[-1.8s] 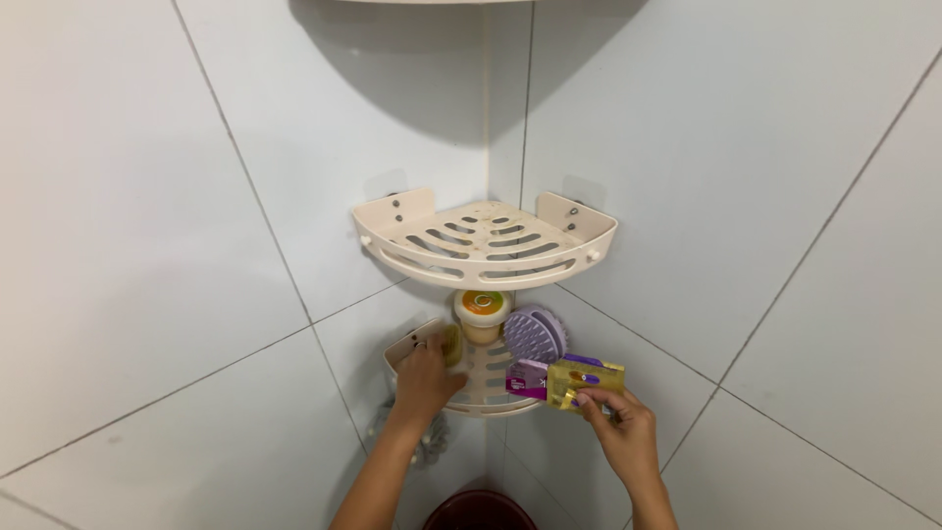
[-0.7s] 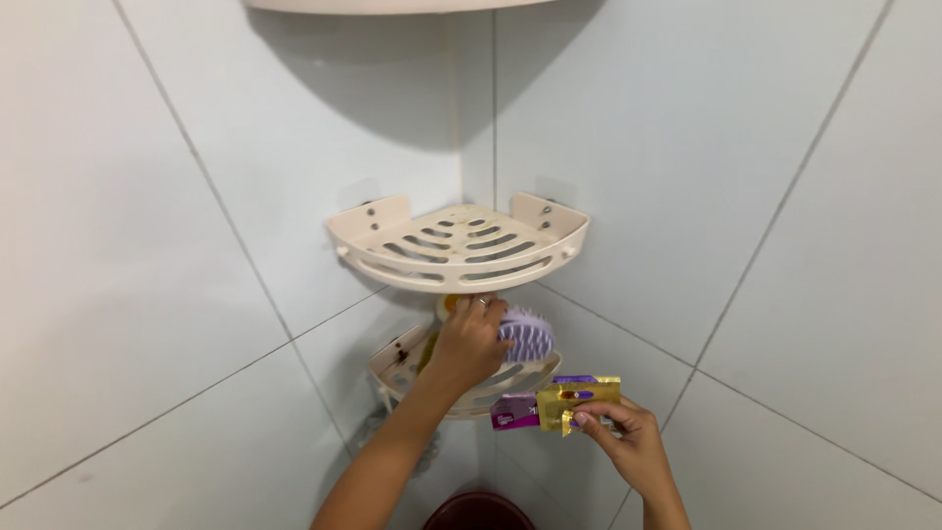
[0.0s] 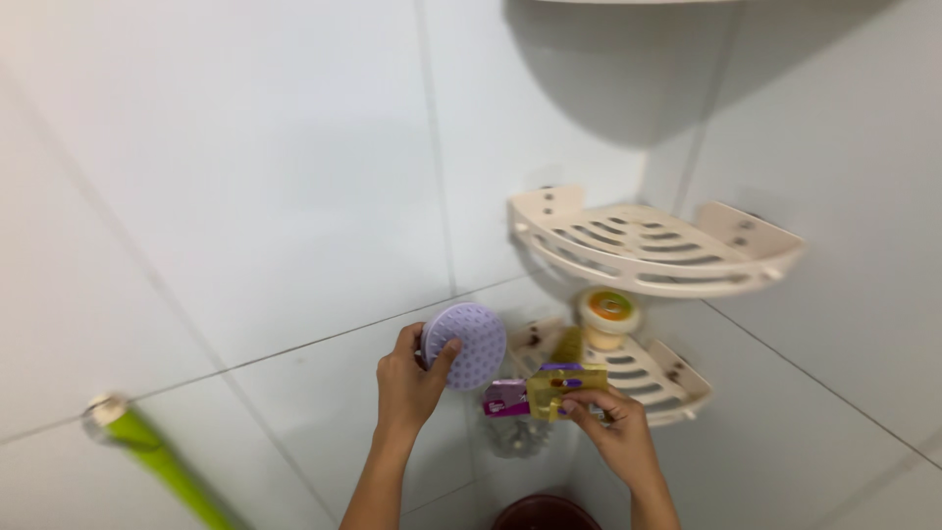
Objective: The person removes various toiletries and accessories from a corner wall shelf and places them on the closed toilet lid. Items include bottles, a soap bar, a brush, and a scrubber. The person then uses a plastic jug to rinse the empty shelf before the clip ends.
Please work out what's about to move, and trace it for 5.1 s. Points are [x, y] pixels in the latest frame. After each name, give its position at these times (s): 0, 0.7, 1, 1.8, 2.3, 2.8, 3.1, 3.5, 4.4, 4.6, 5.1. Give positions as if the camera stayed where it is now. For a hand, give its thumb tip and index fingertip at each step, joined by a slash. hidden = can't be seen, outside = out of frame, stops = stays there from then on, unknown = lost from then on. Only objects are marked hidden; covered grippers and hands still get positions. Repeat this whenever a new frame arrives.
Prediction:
purple round scalp brush: [465, 346] [255, 482] outside hidden hidden hidden hidden hidden outside outside outside
gold and purple sachets: [548, 393] [377, 470] outside outside outside hidden hidden outside outside outside outside
left hand: [455, 341]/[434, 331] [228, 489]/[202, 474] outside unknown
right hand: [568, 408]/[565, 399] [401, 465]/[396, 456] outside outside outside outside unknown

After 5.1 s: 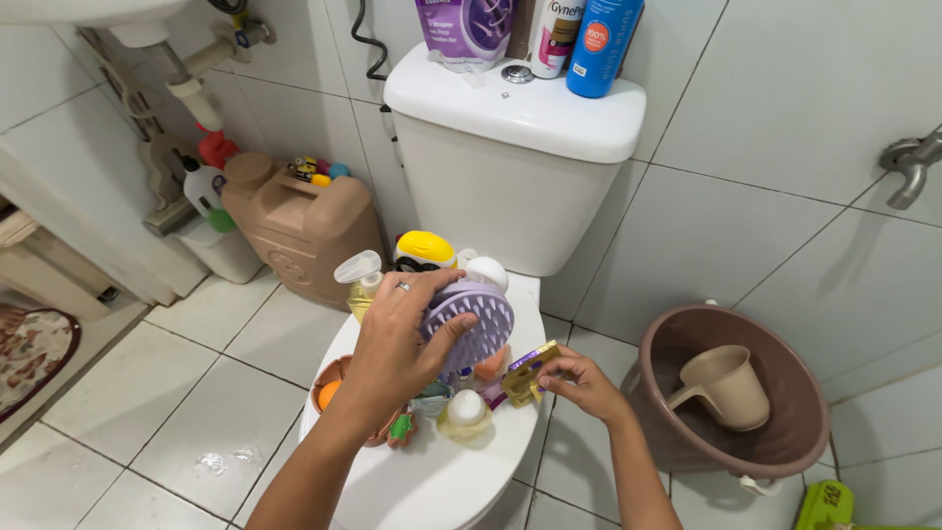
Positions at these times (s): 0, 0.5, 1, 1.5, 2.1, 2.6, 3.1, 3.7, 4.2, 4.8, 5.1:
purple round scalp brush: [468, 324] [459, 349] [465, 359] [481, 340] [604, 309] [541, 292] [516, 290] [517, 296] [511, 300] [506, 305] [506, 315]
gold and purple sachets: [525, 372] [509, 383] [503, 389] [505, 387] [504, 386] [499, 385] [504, 400] stops
left hand: [474, 320]/[462, 275] [470, 332]/[458, 285] [478, 336]/[466, 290] [489, 317]/[472, 274] [585, 303]/[605, 268] [549, 285]/[561, 276] [531, 316]/[539, 302] [527, 337]/[547, 322] [540, 334]/[545, 316] [533, 335]/[539, 320] [550, 324]/[554, 319]
right hand: [541, 383]/[540, 384] [509, 382]/[512, 379] [503, 387]/[506, 382] [505, 381]/[509, 376] [508, 379]/[510, 374] [504, 380]/[507, 372] [507, 380]/[506, 370] [504, 381]/[506, 377] [509, 380]/[506, 372] [507, 382]/[507, 378] [510, 382]/[509, 381]

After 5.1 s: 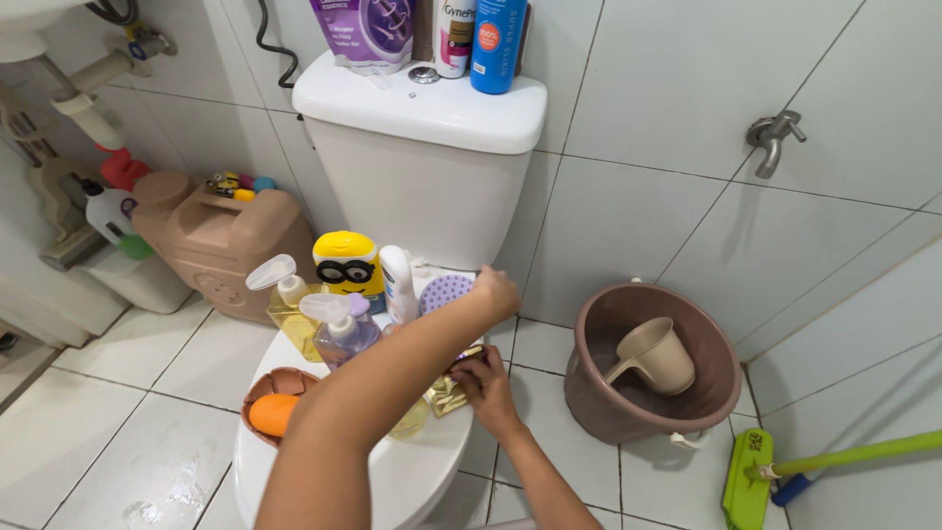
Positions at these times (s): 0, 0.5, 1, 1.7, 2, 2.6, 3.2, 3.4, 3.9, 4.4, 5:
gold and purple sachets: [452, 384] [487, 361] [496, 330] [452, 363] [287, 420] [250, 377] [294, 370] [301, 380] [292, 384] [290, 374] hidden
small yellow bottle with white cap: [411, 418] [411, 418] [411, 418] [411, 418] [411, 418] [403, 411] [394, 411] stops
left hand: [495, 315]/[498, 310] [484, 347]/[491, 331] [504, 316]/[502, 301] [453, 353]/[451, 323] [292, 410]/[290, 389] [235, 379]/[237, 366] [280, 370]/[287, 356] [287, 382]/[298, 363] [289, 398]/[295, 366] [297, 406]/[304, 392] [310, 397]/[323, 359]
right hand: [456, 372]/[455, 371] [498, 353]/[496, 353] [516, 324]/[515, 319] [502, 343]/[520, 303] [419, 432]/[431, 362] [400, 444]/[411, 388] [395, 432]/[403, 389] [398, 425]/[403, 381] [397, 437]/[403, 376] [402, 446]/[405, 372] [408, 416]/[412, 317]

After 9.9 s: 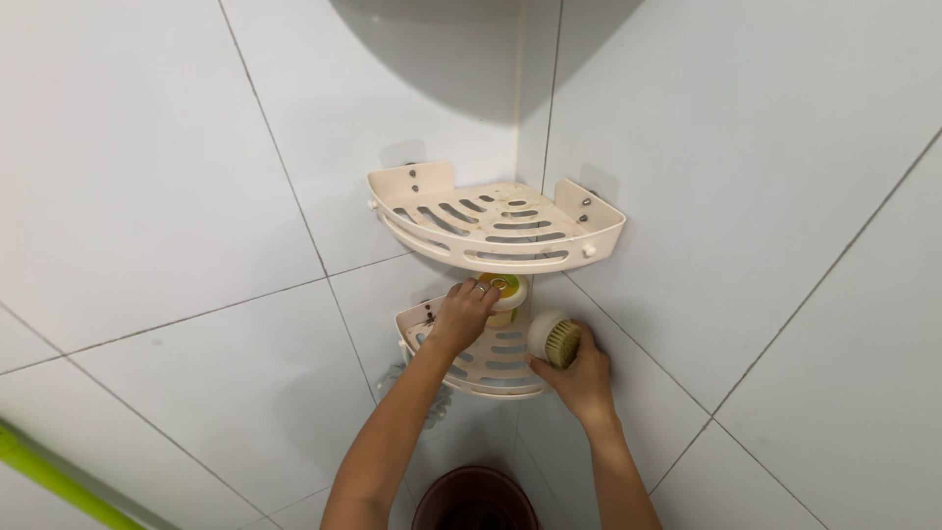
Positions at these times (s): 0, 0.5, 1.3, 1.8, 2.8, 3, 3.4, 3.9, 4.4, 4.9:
cream tub with orange and green lid: [500, 296] [431, 304] outside outside hidden hidden hidden outside outside outside
round white brush with yellowish bristles: [555, 339] [508, 337] outside outside outside outside outside outside outside outside
left hand: [492, 313]/[494, 295] [428, 328]/[426, 312] outside outside unknown
right hand: [527, 360]/[564, 324] [485, 359]/[520, 308] outside/[258, 522] outside outside outside outside outside outside outside

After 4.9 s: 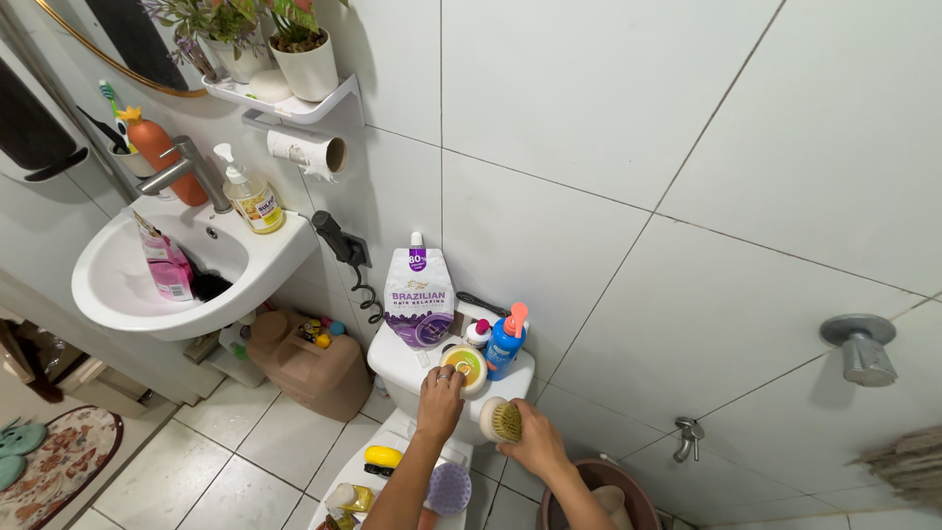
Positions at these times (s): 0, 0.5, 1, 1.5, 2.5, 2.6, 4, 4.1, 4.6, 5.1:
round white brush with yellowish bristles: [502, 420] [486, 391] [454, 361] [453, 355] [467, 357] stops
left hand: [461, 402]/[462, 374] [444, 385]/[430, 364] [431, 405]/[413, 390] [430, 412]/[412, 395] [435, 449]/[421, 421] [430, 461]/[418, 433] outside outside outside outside
right hand: [499, 450]/[512, 404] [488, 422]/[498, 377] [451, 390]/[466, 355] [453, 384]/[465, 340] [449, 435]/[460, 389] [451, 450]/[461, 407] outside outside outside outside

